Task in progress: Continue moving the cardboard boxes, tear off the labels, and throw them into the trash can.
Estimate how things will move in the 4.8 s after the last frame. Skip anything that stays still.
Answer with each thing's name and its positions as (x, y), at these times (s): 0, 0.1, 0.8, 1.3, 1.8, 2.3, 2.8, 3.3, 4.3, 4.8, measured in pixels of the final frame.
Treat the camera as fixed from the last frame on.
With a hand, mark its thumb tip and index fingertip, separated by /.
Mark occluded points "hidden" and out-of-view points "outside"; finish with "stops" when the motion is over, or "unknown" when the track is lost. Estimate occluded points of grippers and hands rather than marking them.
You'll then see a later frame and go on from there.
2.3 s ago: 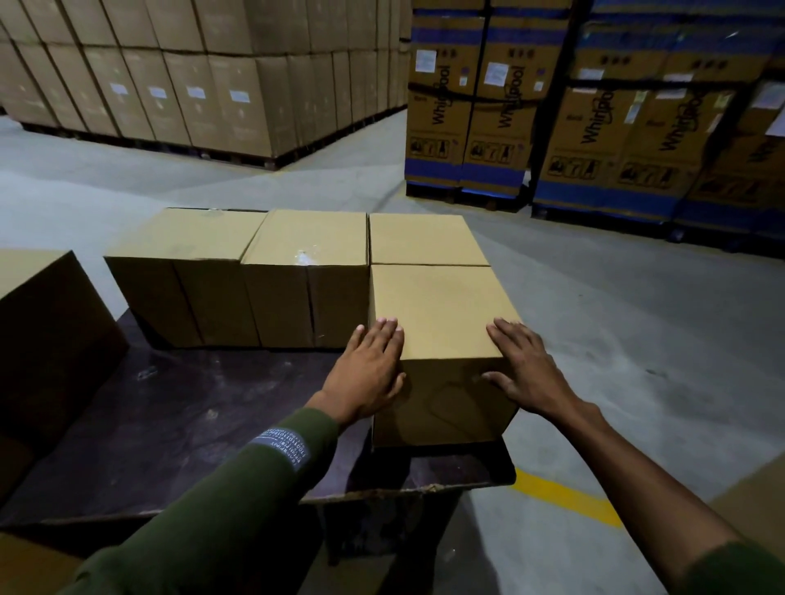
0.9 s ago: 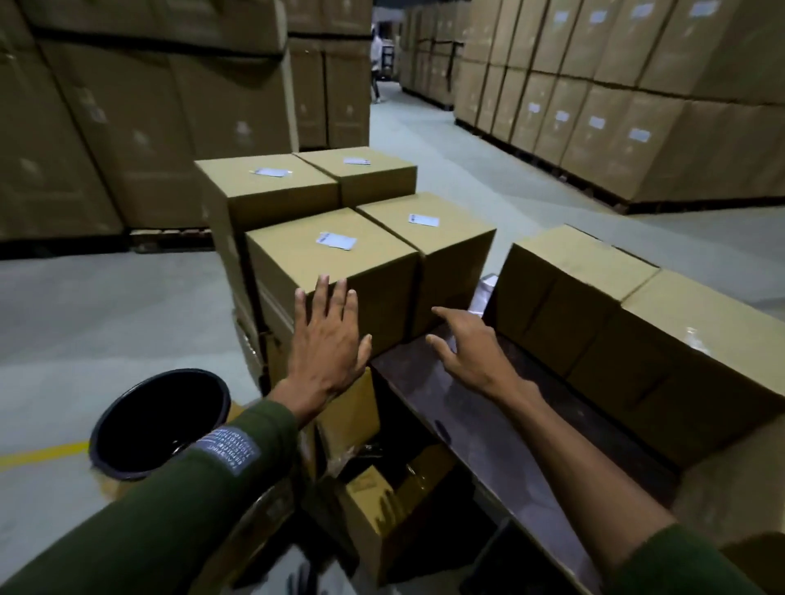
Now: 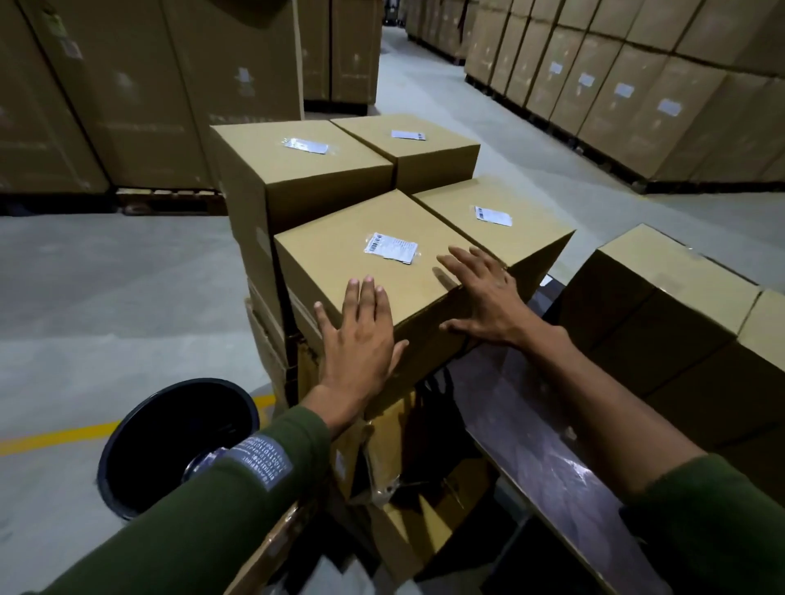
plain brown cardboard box: (374, 288) (369, 286) (364, 276) (388, 300) (477, 430) (643, 530) (683, 513) (677, 464) (690, 461) (690, 461)
white barcode label: (391, 248) (391, 248) (391, 248) (391, 248) (391, 248) (391, 248) (391, 248) (391, 248) (734, 423) (731, 427)
left hand: (406, 339)/(377, 284) (401, 340)/(373, 286) (398, 328)/(368, 285) (395, 368)/(369, 302) (479, 496)/(456, 411) outside/(641, 503) (634, 539)/(657, 454) (629, 464)/(652, 393) (658, 407)/(657, 372) (658, 407)/(658, 372)
right hand: (442, 325)/(442, 254) (439, 325)/(437, 256) (429, 316)/(428, 249) (437, 337)/(445, 271) (530, 472)/(541, 387) outside/(754, 522) outside (734, 545)/outside (770, 435)/(783, 462) (725, 413)/(761, 446)

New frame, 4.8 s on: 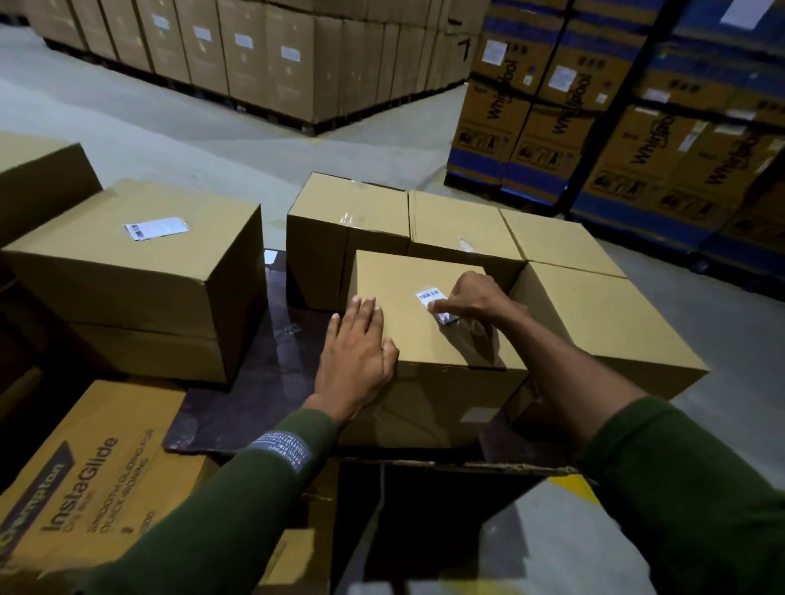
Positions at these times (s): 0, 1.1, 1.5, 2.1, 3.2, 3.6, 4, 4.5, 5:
white barcode label: (437, 305) (460, 287) (426, 269) (428, 276) (420, 282) (431, 308) (394, 282) (172, 385) outside
left hand: (388, 337)/(377, 304) (387, 338)/(376, 306) (386, 338)/(374, 311) (387, 337)/(376, 308) (384, 335)/(374, 309) (388, 334)/(377, 324) (386, 353)/(360, 323) outside outside
right hand: (427, 303)/(453, 310) (458, 294)/(458, 301) (433, 273)/(425, 273) (441, 279)/(433, 279) (444, 284)/(435, 287) (468, 309)/(458, 315) (435, 296)/(430, 300) (181, 440)/(183, 457) outside

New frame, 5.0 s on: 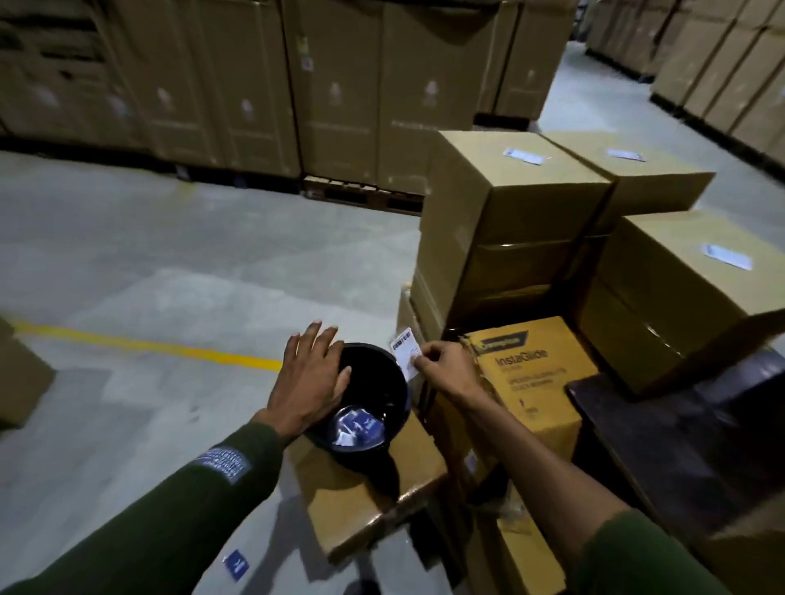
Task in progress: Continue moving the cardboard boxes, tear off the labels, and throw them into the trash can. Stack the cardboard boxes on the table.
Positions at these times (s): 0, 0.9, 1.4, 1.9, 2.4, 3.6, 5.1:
plain brown cardboard box: (751, 558) (751, 558) (751, 558) outside outside hidden hidden
left hand: (345, 367)/(335, 349) (620, 415)/(629, 384) outside outside outside unknown
right hand: (414, 358)/(414, 364) (684, 414)/(674, 414) outside outside outside unknown

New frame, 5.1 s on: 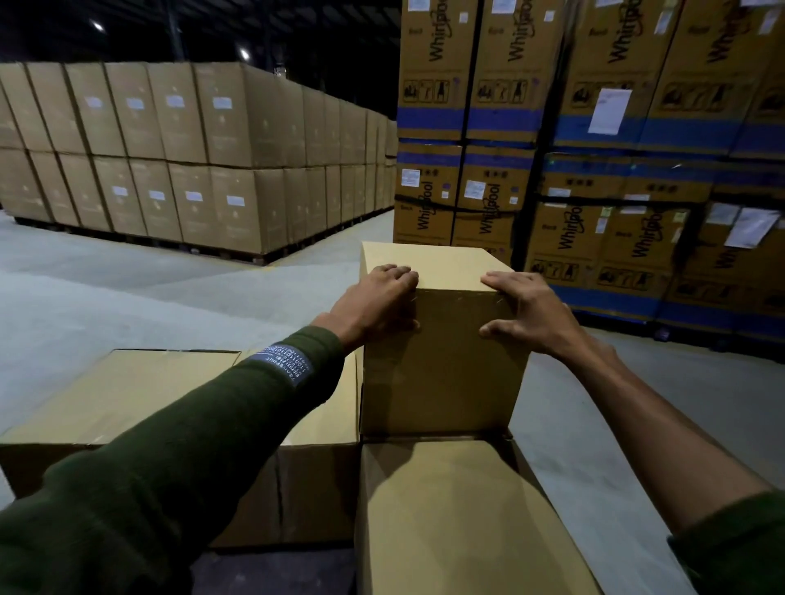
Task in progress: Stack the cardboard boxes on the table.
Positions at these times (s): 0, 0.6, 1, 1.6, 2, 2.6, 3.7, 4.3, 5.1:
plain brown cardboard box: (444, 334) (439, 337) (436, 345) outside stops
left hand: (417, 321)/(416, 270) (415, 322)/(414, 274) (426, 320)/(420, 265) (301, 355)/(279, 305) outside outside outside outside outside
right hand: (482, 329)/(485, 271) (488, 321)/(487, 275) (483, 323)/(489, 276) (342, 338)/(346, 309) (42, 464)/(54, 431) outside outside outside outside

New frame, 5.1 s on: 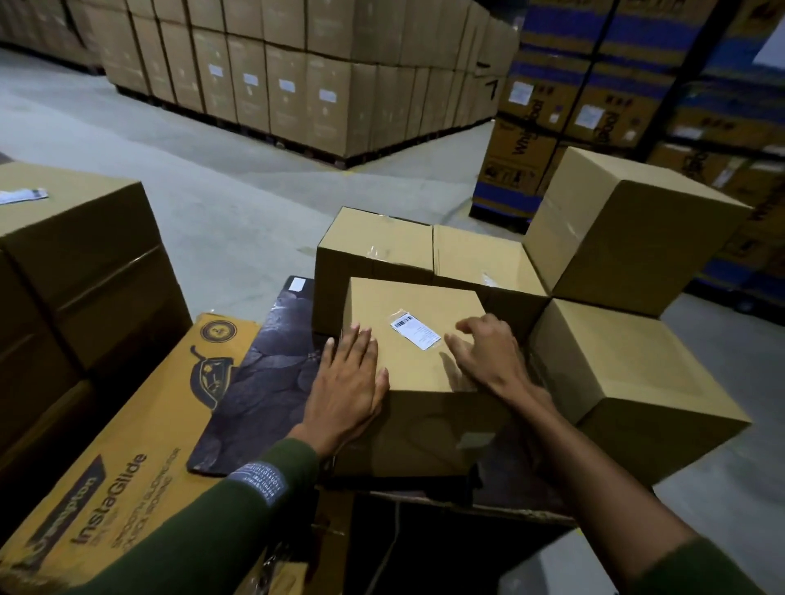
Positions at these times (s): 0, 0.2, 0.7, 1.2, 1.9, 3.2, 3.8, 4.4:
white barcode label: (416, 330) (399, 327) (386, 334) (393, 331) (403, 302) (396, 319) (434, 347) (472, 513)
left hand: (383, 367)/(370, 340) (379, 371)/(369, 346) (379, 375)/(369, 349) (379, 370)/(366, 346) (375, 374)/(361, 352) (375, 374)/(362, 349) (376, 377)/(364, 368) (301, 456)/(272, 418)
right hand: (448, 338)/(458, 330) (413, 323)/(437, 344) (403, 336)/(431, 333) (428, 330)/(429, 322) (410, 299)/(415, 317) (424, 316)/(428, 334) (436, 325)/(436, 341) (390, 383)/(388, 383)

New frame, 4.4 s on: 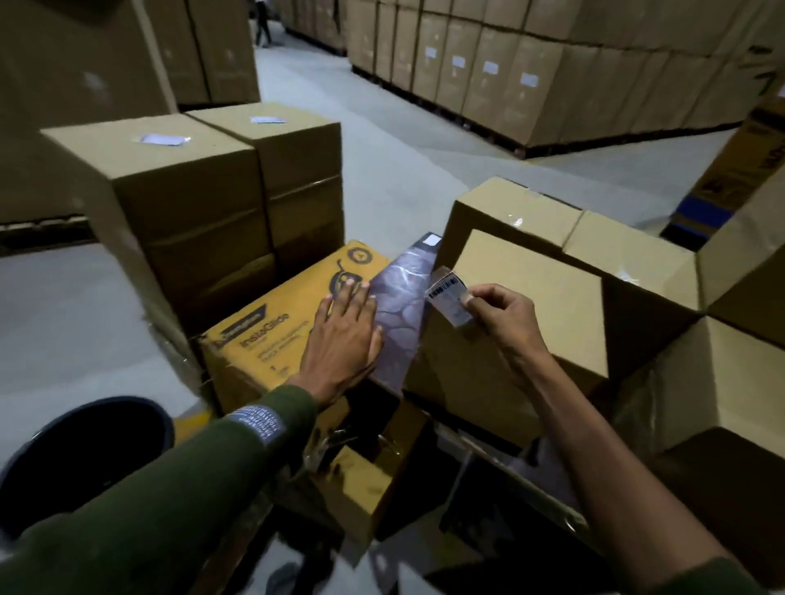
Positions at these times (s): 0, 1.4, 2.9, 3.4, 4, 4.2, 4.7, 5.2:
plain brown cardboard box: (515, 331) (515, 331) (504, 336) (536, 316) (651, 186) (679, 174) (703, 179) (698, 194)
left hand: (378, 327)/(369, 297) (72, 419)/(74, 389) (470, 345)/(498, 281) (476, 308)/(517, 254) (570, 201)/(615, 108) (608, 179)/(658, 83) (652, 176)/(701, 94) (663, 172)/(712, 103)
right hand: (465, 300)/(463, 299) (164, 370)/(161, 367) (535, 374)/(565, 318) (565, 368)/(594, 305) (685, 251)/(751, 158) (724, 228)/outside (751, 213)/outside (746, 211)/outside

